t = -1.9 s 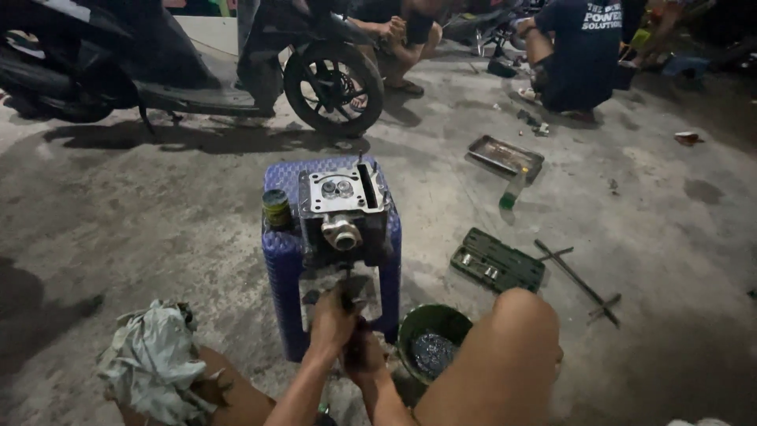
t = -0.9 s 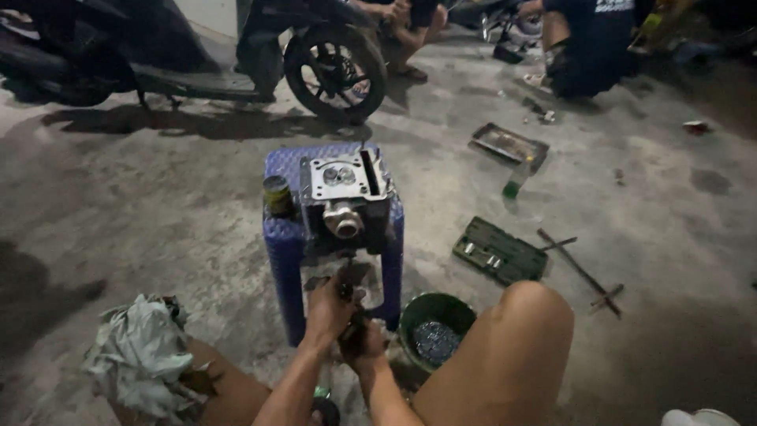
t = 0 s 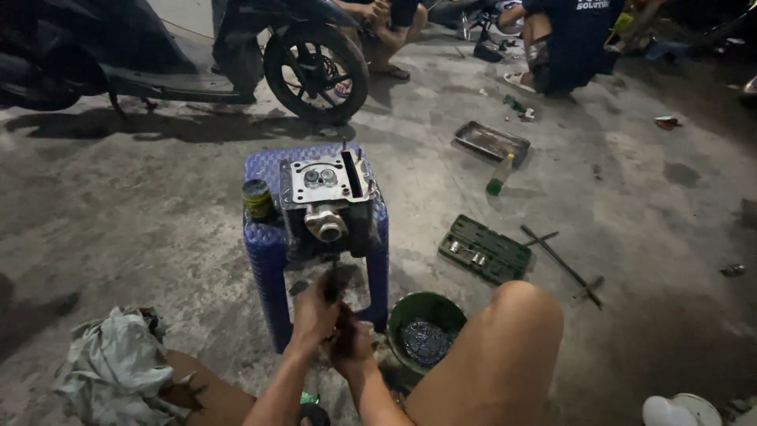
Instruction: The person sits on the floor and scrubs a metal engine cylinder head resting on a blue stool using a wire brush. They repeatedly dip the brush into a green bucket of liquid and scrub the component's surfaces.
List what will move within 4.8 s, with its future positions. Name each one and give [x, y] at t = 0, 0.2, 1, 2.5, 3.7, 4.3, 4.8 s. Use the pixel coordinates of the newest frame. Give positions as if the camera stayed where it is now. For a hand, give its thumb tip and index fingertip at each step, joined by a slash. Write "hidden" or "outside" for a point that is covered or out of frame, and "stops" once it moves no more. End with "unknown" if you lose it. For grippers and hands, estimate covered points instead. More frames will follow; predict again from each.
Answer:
left hand: [339, 299]/[336, 278] [341, 299]/[339, 281] [336, 302]/[338, 287] [339, 282]/[339, 271] [342, 267]/[343, 263] [334, 277]/[341, 266] [339, 271]/[341, 262]
right hand: [350, 315]/[342, 309] [348, 314]/[341, 320] [346, 315]/[337, 321] [346, 313]/[338, 315] [356, 315]/[354, 322] [354, 316]/[351, 320] [360, 311]/[346, 320]

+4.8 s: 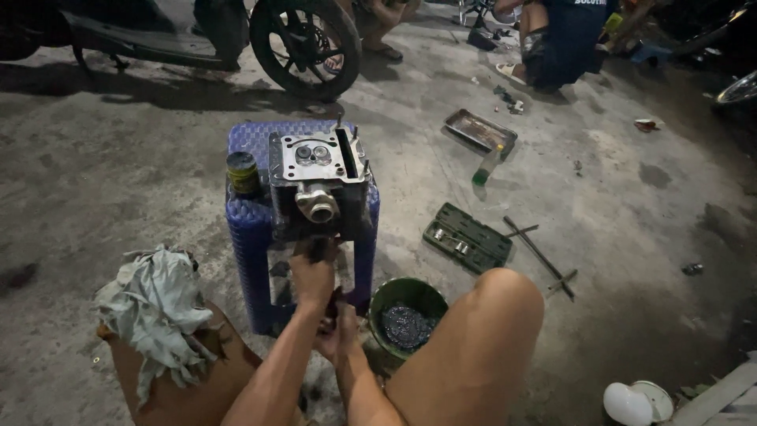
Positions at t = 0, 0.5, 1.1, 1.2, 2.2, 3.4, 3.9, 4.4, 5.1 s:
right hand: [345, 291]/[331, 300] [337, 297]/[337, 302] [336, 280]/[334, 275] [328, 274]/[327, 271] [336, 280]/[332, 260] [328, 263]/[333, 243] [328, 268]/[330, 252] [323, 270]/[323, 258] [326, 268]/[331, 255]

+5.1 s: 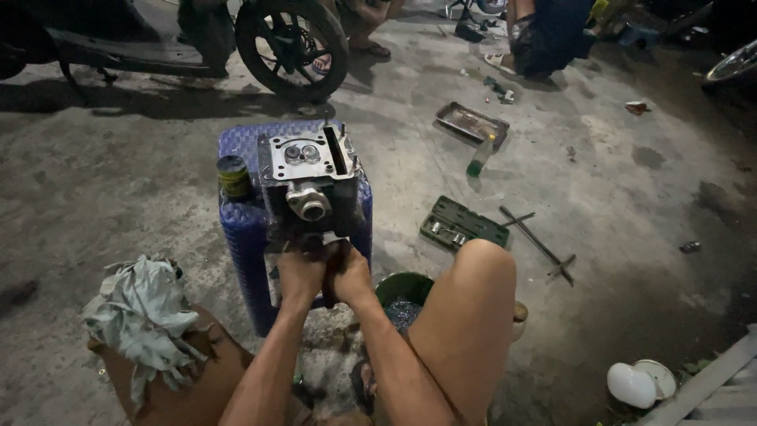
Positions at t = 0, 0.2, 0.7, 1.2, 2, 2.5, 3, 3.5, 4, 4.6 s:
right hand: [325, 264]/[330, 252] [328, 272]/[328, 255] [323, 274]/[322, 268] [328, 267]/[326, 260] [328, 270]/[324, 261] [324, 268]/[325, 265] [326, 269]/[319, 263] [323, 271]/[323, 264] stops

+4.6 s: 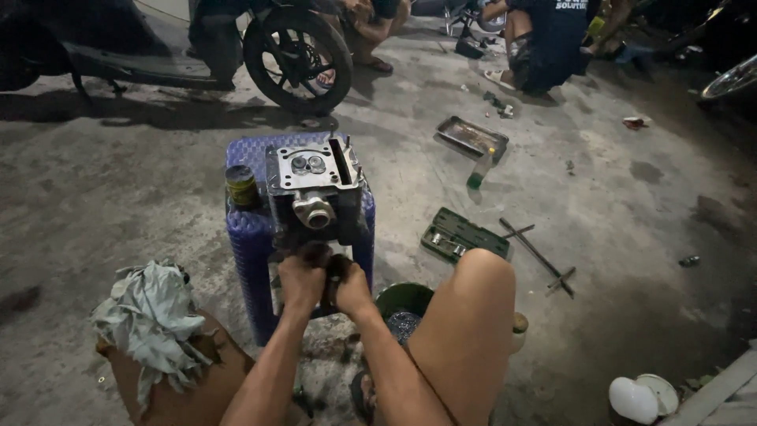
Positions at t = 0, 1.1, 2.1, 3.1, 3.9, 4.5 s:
right hand: [330, 276]/[328, 268] [325, 273]/[326, 267] [321, 288]/[327, 291] [321, 288]/[329, 288] [333, 270]/[330, 256] [338, 268]/[337, 260]

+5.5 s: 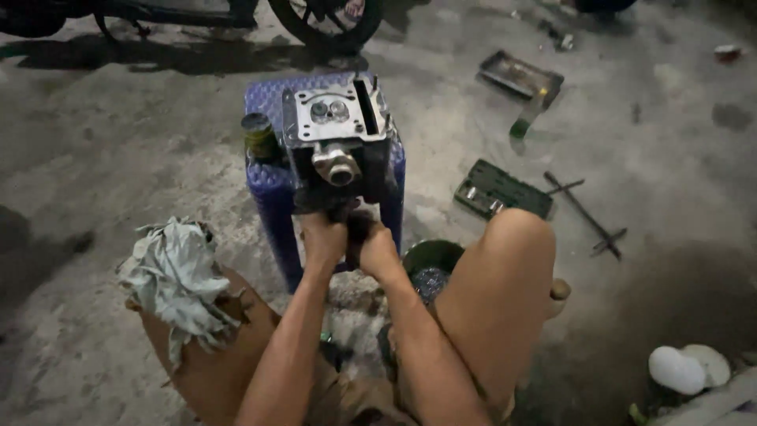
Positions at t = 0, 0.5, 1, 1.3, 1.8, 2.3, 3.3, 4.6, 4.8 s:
thin dark hand tool (wire brush): [342, 215] [356, 224] [351, 215] [346, 216] [342, 218] [344, 215] [348, 218] stops
left hand: [345, 214]/[344, 211] [346, 222]/[353, 225] [346, 218]/[352, 217] [342, 217]/[349, 221] [338, 225]/[345, 221] [350, 210]/[351, 209] [340, 219]/[347, 220] [352, 232]/[356, 226] [357, 226]/[354, 223]
right hand: [353, 239]/[353, 234] [364, 236]/[366, 233] [351, 247]/[355, 237] [352, 242]/[356, 247] [344, 257]/[344, 242] [346, 249]/[350, 247] [352, 249]/[353, 237] [353, 258]/[351, 250] [361, 239]/[353, 238]

